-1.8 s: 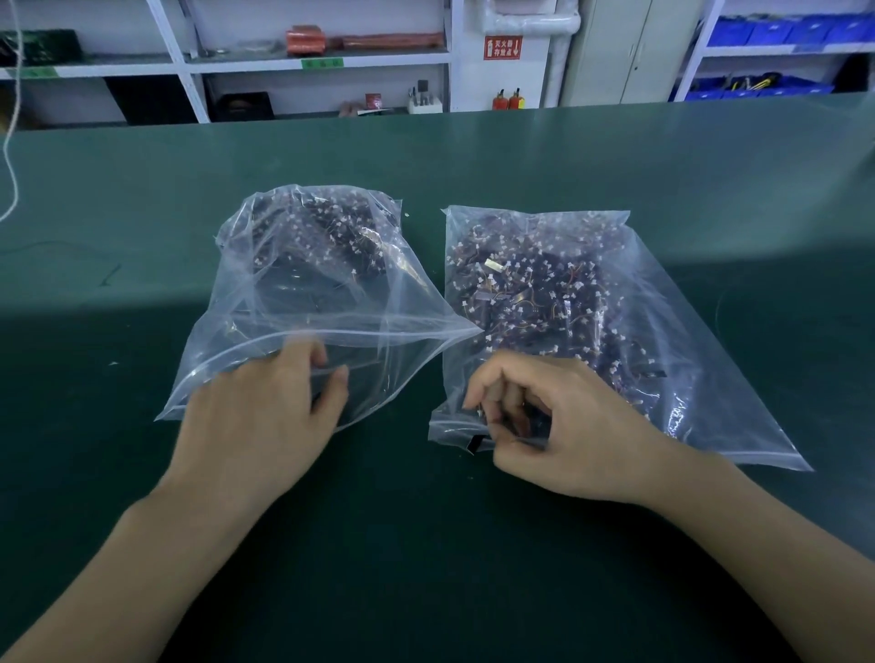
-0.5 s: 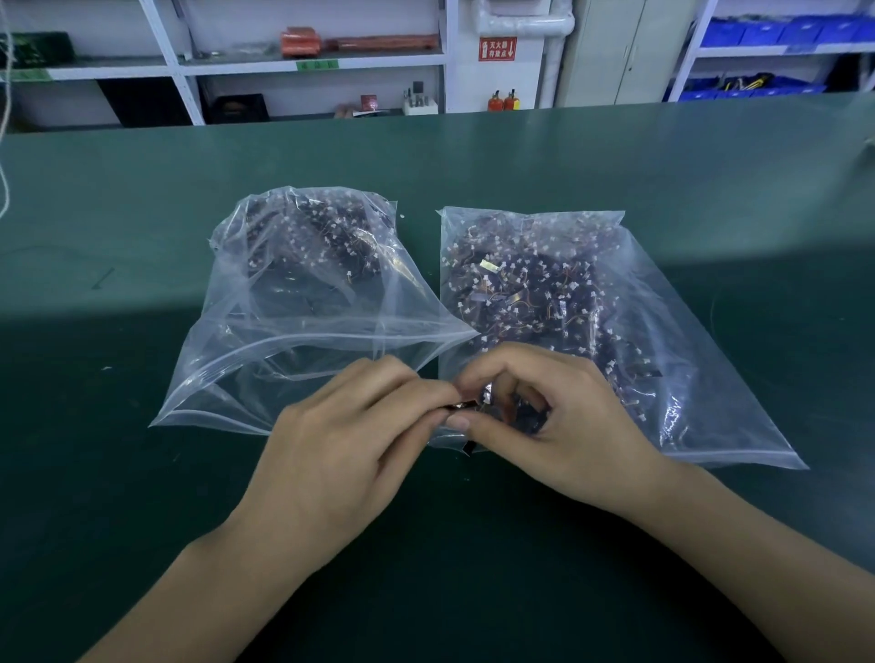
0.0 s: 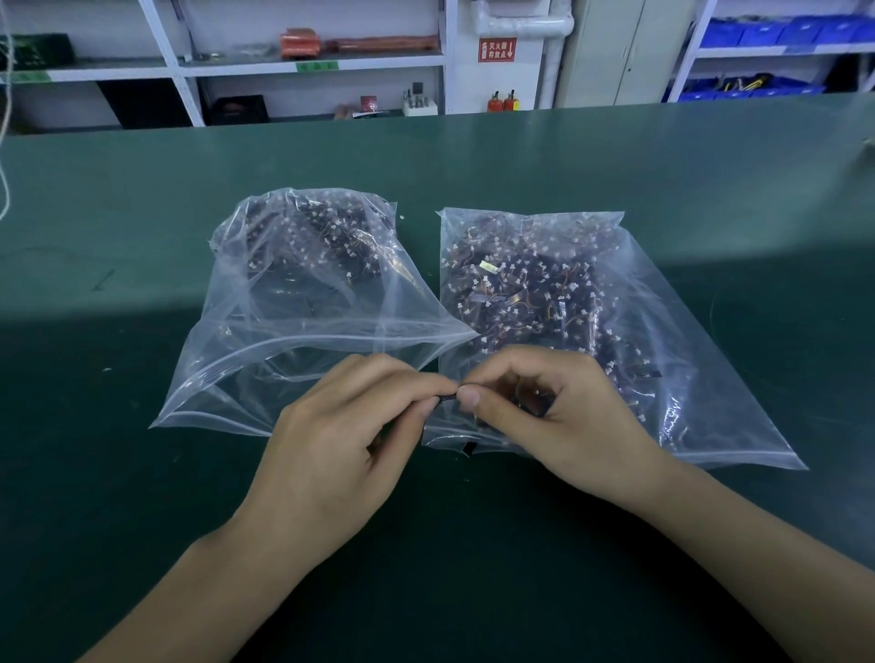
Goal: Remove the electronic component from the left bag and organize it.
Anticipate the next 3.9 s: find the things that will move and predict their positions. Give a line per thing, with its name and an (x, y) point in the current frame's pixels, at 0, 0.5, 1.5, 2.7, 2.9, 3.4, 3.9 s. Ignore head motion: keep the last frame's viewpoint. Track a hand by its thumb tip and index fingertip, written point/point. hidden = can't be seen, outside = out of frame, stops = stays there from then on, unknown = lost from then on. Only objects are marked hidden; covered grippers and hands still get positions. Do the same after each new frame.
small black wired component: hidden hidden hidden hidden (354, 421) (355, 430) (368, 436)
left hand: (422, 400)/(450, 384) (424, 412)/(439, 407) (437, 408)/(444, 391) (408, 387)/(358, 418) (403, 413)/(342, 409) (406, 430)/(351, 421) (417, 434)/(376, 436)
right hand: (467, 394)/(466, 404) (468, 402)/(469, 409) (496, 414)/(470, 385) (486, 417)/(467, 394) (486, 417)/(468, 395) (468, 434)/(464, 402) (462, 417)/(464, 400)

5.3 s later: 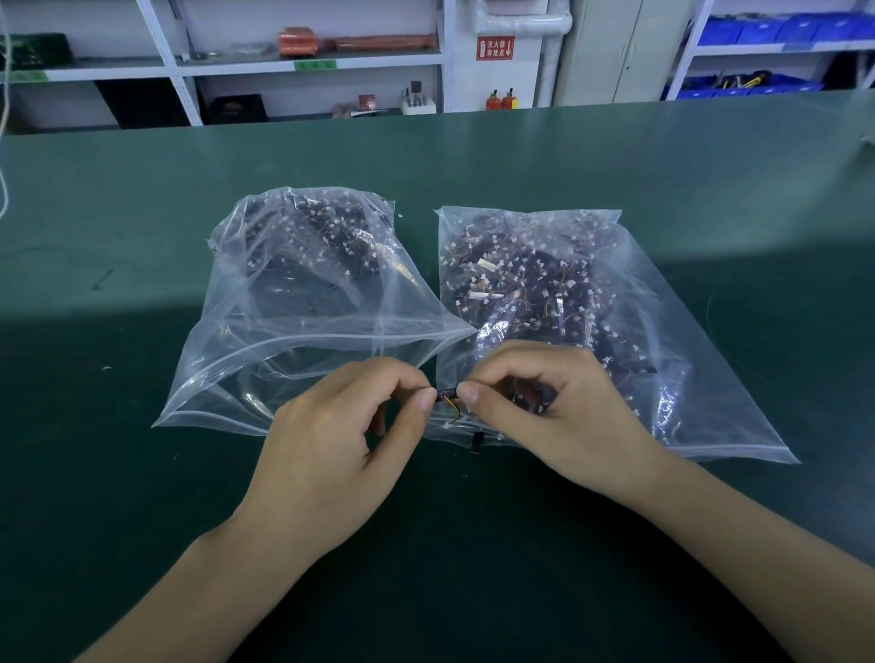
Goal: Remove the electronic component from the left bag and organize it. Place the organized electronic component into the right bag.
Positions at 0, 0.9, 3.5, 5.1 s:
left hand: (421, 396)/(419, 407) (427, 406)/(422, 423) (387, 261)/(363, 221) (379, 307)/(374, 314)
right hand: (466, 391)/(470, 406) (462, 399)/(472, 415) (487, 422)/(475, 416) (479, 422)/(467, 423)

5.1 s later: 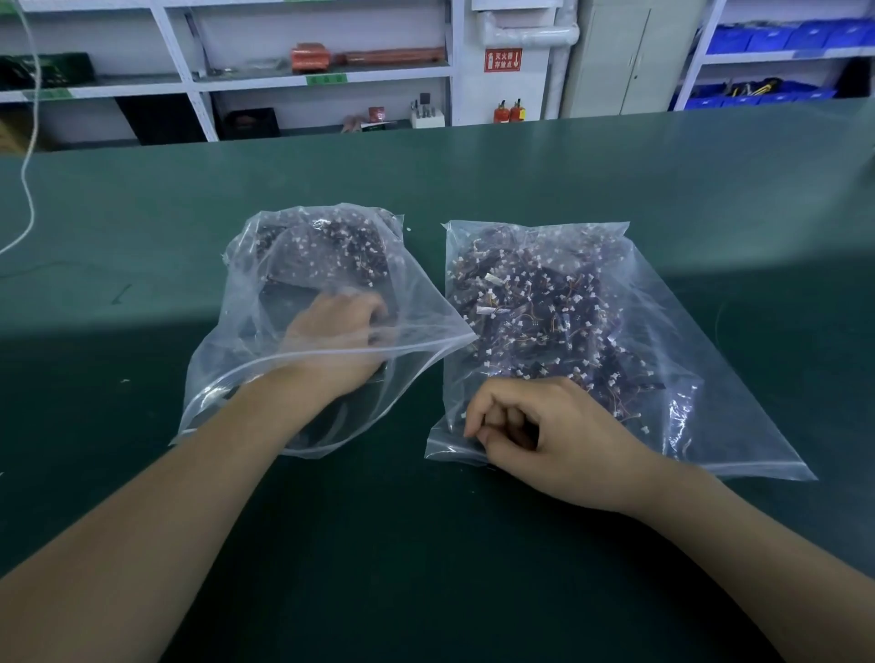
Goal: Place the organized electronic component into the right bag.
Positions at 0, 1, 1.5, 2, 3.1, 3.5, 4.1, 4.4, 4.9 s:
bunch of black wired components: hidden (358, 394) (352, 391) (330, 392) stops
small black wired component: hidden hidden hidden hidden (444, 422) (444, 426) (453, 416) (454, 429) (480, 439)
left hand: (387, 322)/(383, 328) (377, 415)/(374, 401) (380, 413)/(344, 403) (398, 403)/(386, 385) (422, 426)/(423, 434) (422, 428)/(420, 436) (415, 410)/(426, 402) (424, 420)/(429, 412) (448, 421)/(440, 428)
right hand: (486, 437)/(474, 439) (488, 431)/(473, 433) (482, 425)/(472, 428) (476, 416)/(464, 413) (464, 424)/(468, 438) (467, 425)/(468, 439) (496, 454)/(466, 407) (498, 442)/(468, 409) (491, 423)/(479, 396)

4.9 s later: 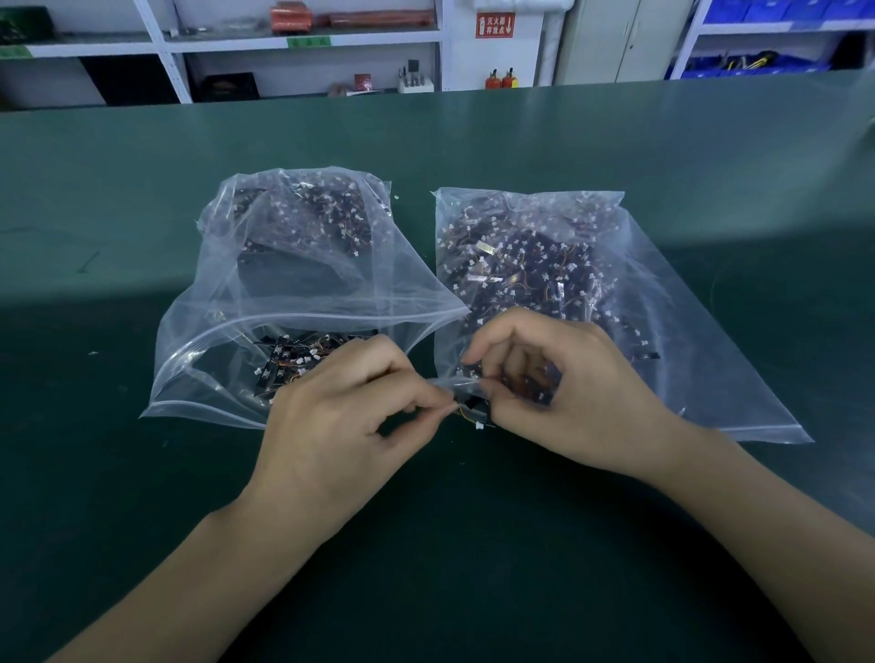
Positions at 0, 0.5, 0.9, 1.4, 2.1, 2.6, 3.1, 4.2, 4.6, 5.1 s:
small black wired component: hidden hidden hidden hidden (443, 391) (432, 399) (435, 409) (449, 400) (468, 409) hidden
left hand: (438, 390)/(430, 398) (441, 388)/(431, 409) (339, 386)/(335, 380) (338, 366)/(342, 377) (414, 389)/(420, 391) (408, 385)/(407, 389) (414, 400)/(407, 423) (414, 393)/(418, 403) (434, 397)/(432, 403) (479, 413)/(470, 410)
right hand: (483, 393)/(471, 364) (487, 407)/(470, 382) (489, 416)/(467, 391) (467, 404)/(465, 390) (457, 376)/(462, 413) (456, 395)/(462, 414) (456, 404)/(460, 421) (494, 416)/(471, 383) (494, 383)/(482, 368) (487, 392)/(480, 378)

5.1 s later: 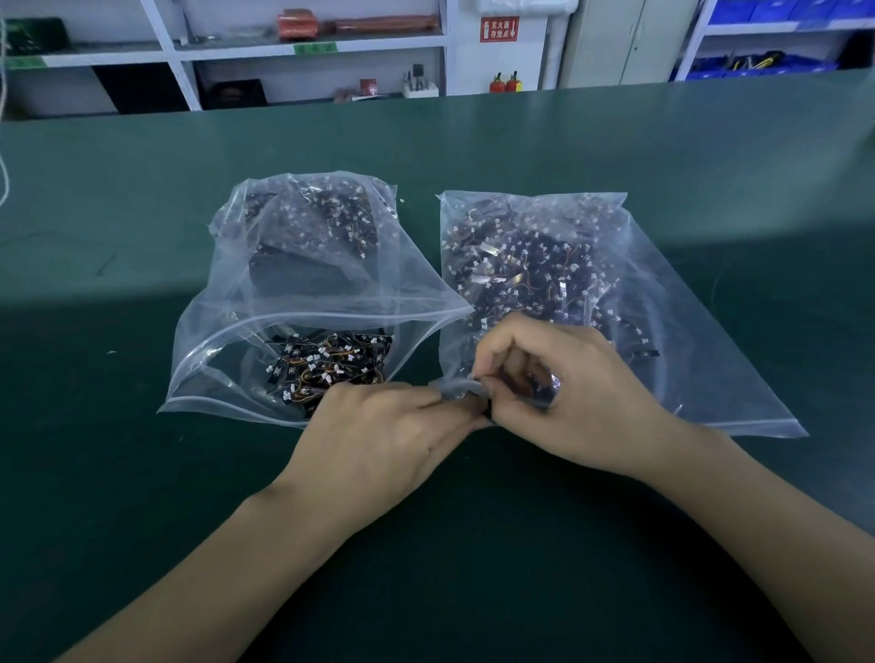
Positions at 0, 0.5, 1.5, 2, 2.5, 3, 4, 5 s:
small black wired component: (393, 471) (383, 474) (437, 408) (465, 373) (450, 363) (450, 380) (450, 388) (484, 409)
left hand: (482, 408)/(474, 406) (430, 458)/(401, 440) (434, 397)/(441, 399) (444, 410)/(441, 399) (414, 365)/(423, 360) (424, 390)/(427, 401) (422, 400)/(419, 407) (459, 404)/(450, 418)
right hand: (490, 389)/(483, 375) (486, 406)/(474, 393) (470, 380)/(462, 384) (484, 346)/(467, 370) (472, 365)/(472, 375) (465, 379)/(472, 386) (468, 415)/(470, 390) (487, 380)/(474, 362)

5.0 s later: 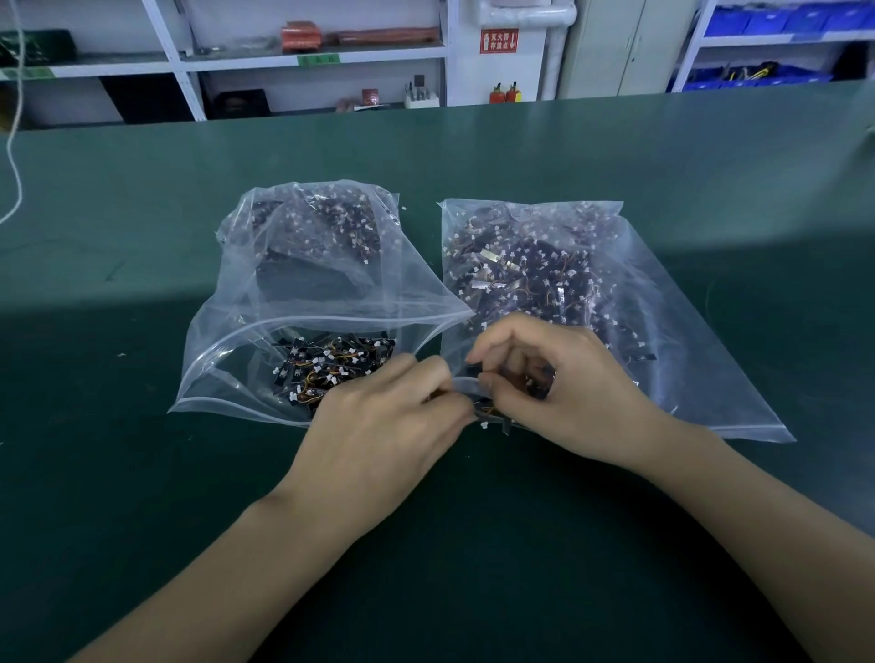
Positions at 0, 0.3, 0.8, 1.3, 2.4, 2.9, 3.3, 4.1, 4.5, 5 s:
small black wired component: hidden hidden hidden hidden hidden (442, 371) (444, 380) (441, 387) (446, 382) (454, 406)
left hand: (460, 404)/(451, 418) (435, 440)/(471, 424) (489, 436)/(477, 422) (418, 374)/(401, 405) (353, 362)/(360, 360) (415, 380)/(421, 371) (419, 388)/(426, 375) (422, 392)/(428, 400) (420, 386)/(426, 393) (424, 394)/(431, 389)
right hand: (487, 382)/(475, 364) (485, 381)/(473, 365) (477, 388)/(469, 374) (489, 391)/(476, 386) (485, 392)/(467, 383) (462, 371)/(462, 391) (458, 387)/(461, 395) (460, 390)/(462, 399) (454, 413)/(459, 386) (479, 387)/(473, 369)

